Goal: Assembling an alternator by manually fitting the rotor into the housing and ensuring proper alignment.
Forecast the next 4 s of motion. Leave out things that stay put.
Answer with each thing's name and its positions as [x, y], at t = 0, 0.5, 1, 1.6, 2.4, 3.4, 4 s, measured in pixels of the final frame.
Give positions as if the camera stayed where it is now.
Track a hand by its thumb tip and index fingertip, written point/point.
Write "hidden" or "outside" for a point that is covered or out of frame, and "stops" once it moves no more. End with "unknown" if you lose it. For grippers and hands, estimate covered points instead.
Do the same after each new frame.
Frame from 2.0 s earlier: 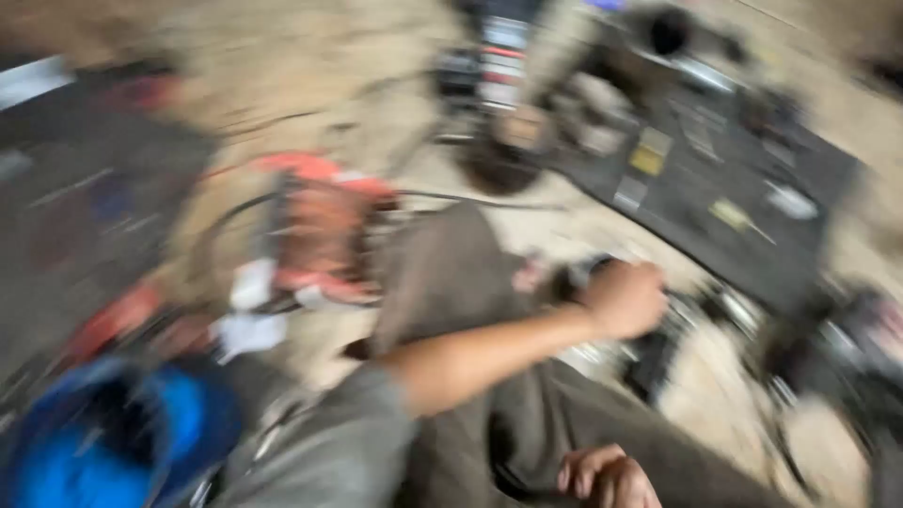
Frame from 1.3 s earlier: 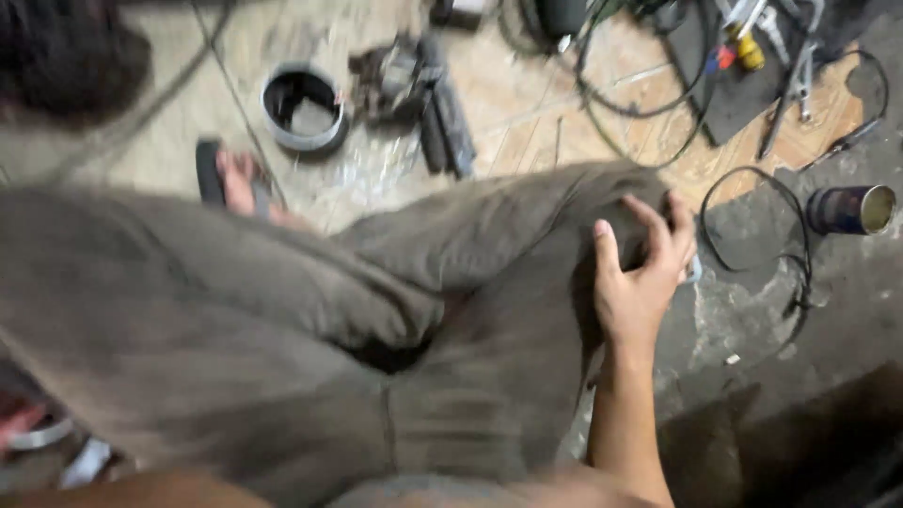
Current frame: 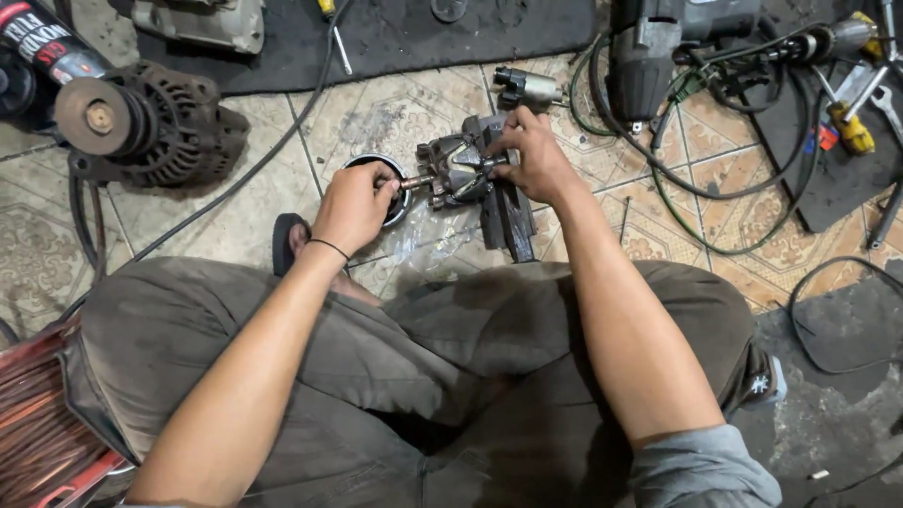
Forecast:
right hand: [494, 175]/[491, 157] [495, 172]/[488, 156] [496, 174]/[489, 149] [492, 151]/[489, 124] [487, 162]/[493, 110] [469, 137]/[477, 105] [480, 151]/[485, 111]

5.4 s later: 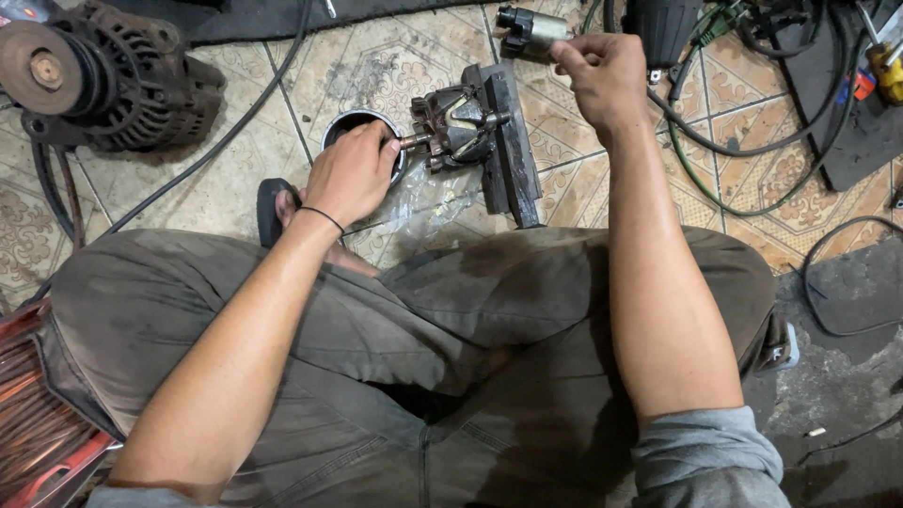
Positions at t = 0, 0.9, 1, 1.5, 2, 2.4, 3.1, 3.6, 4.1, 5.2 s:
right hand: [553, 53]/[554, 57] [888, 26]/outside outside [674, 250]/[542, 60] [612, 271]/[619, 242] [717, 107]/[701, 100] [548, 105]/[542, 76] [501, 135]/[500, 107] [491, 132]/[494, 100] [485, 133]/[484, 119]

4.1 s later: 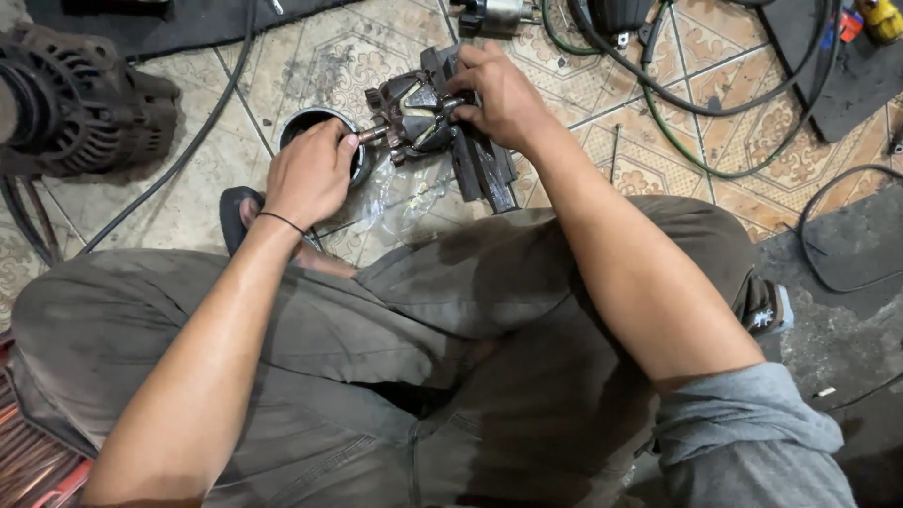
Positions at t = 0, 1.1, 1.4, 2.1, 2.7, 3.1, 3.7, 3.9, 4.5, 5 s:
right hand: [448, 119]/[448, 86] [443, 121]/[443, 106] [446, 117]/[448, 107] [452, 107]/[447, 98] [451, 115]/[445, 94] [450, 105]/[447, 98] [444, 114]/[447, 95] [447, 115]/[452, 101] [448, 111]/[450, 94] [449, 107]/[455, 94]

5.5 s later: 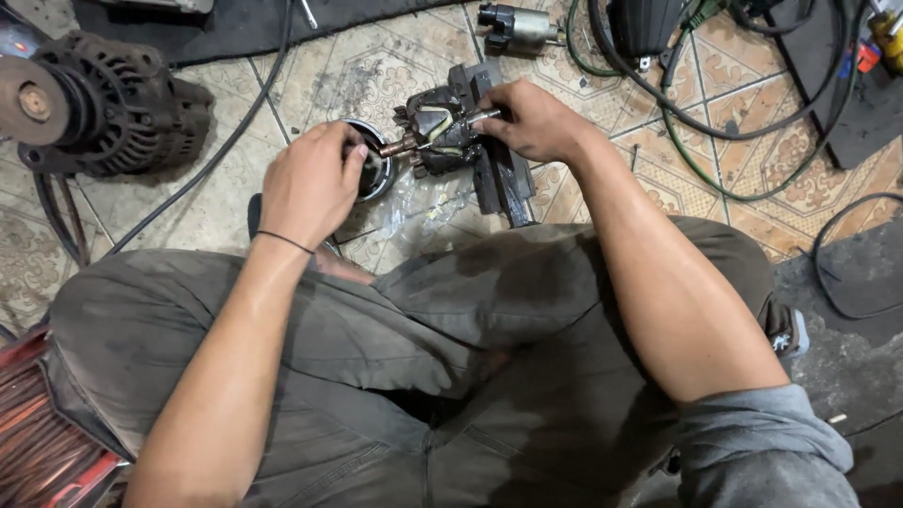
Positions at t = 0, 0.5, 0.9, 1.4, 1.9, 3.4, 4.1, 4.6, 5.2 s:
claw-pole alternator rotor with shaft: [440, 133] [445, 134] [434, 136] [431, 146] [424, 146] [428, 151] [434, 148] stops
round metal cup housing: [356, 161] [349, 165] [348, 163] [336, 160] [334, 161] stops
left hand: [365, 146]/[354, 144] [368, 213]/[350, 112] [356, 212]/[354, 119] [342, 203]/[354, 111] [344, 205]/[351, 111] [371, 162]/[374, 159] [371, 161]/[373, 152] stops
right hand: [473, 126]/[475, 120] [479, 115]/[487, 132] [472, 129]/[464, 122] [467, 148]/[473, 161] [458, 133]/[487, 169] [463, 151]/[478, 162] [479, 157]/[478, 145] [481, 149]/[476, 133] [476, 148]/[471, 130]

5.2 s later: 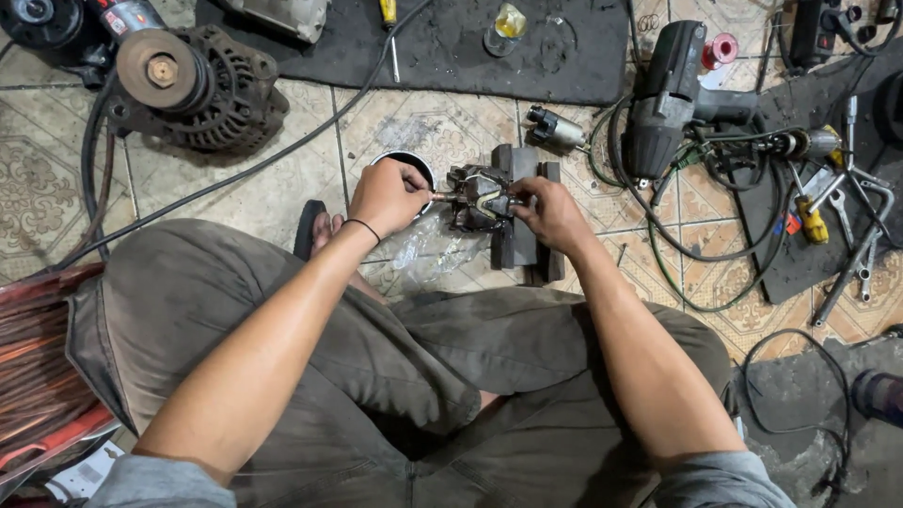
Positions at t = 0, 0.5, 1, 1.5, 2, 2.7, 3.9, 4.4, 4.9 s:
long narrow dark metal bar: [552, 223] [552, 223] [552, 223] [567, 224] [558, 224] [541, 215] [523, 208] stops
left hand: [426, 196]/[431, 191] [427, 195]/[432, 191] [516, 285]/[509, 283] [559, 251]/[561, 247] [557, 259]/[563, 258] [536, 248]/[544, 243] [526, 265]/[525, 250] [527, 260]/[525, 251] [515, 282]/[514, 280]

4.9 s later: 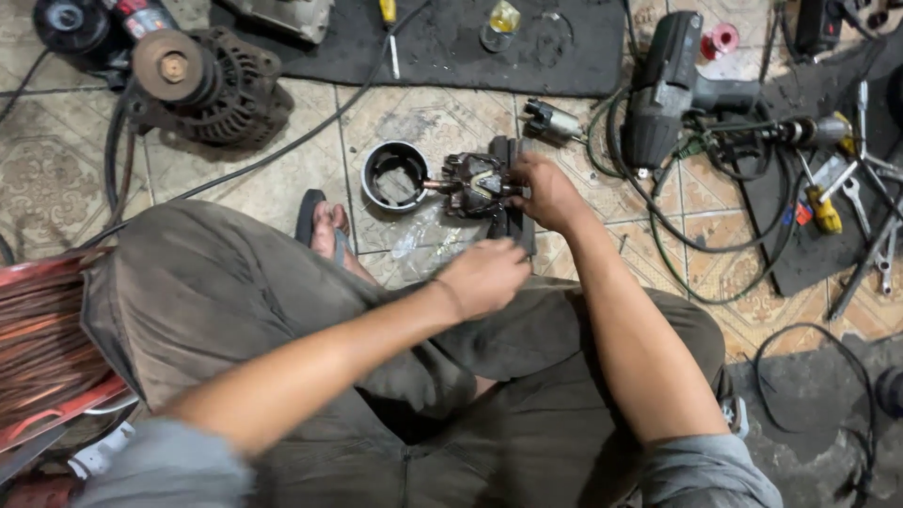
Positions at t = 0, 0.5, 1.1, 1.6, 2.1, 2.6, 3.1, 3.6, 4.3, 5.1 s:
round metal cup housing: [397, 176] [419, 181] [419, 178] [416, 175] [410, 178] [406, 179] [414, 178] [416, 179] [413, 176] [406, 178]
left hand: [515, 276]/[515, 274] [451, 209]/[452, 149] [463, 214]/[466, 141] [464, 181]/[463, 136] [456, 164]/[455, 144] [456, 161]/[457, 148] [459, 216]/[466, 153] [452, 211]/[460, 159] [460, 201]/[458, 160] [458, 166]/[460, 147]
right hand: [511, 201]/[511, 184] [522, 184]/[515, 169] [518, 183]/[511, 178] [517, 180]/[514, 179] [524, 184]/[514, 182] [522, 187]/[510, 186] [523, 184]/[517, 176] [527, 199]/[522, 194] [519, 228]/[519, 192] [518, 223]/[521, 196]

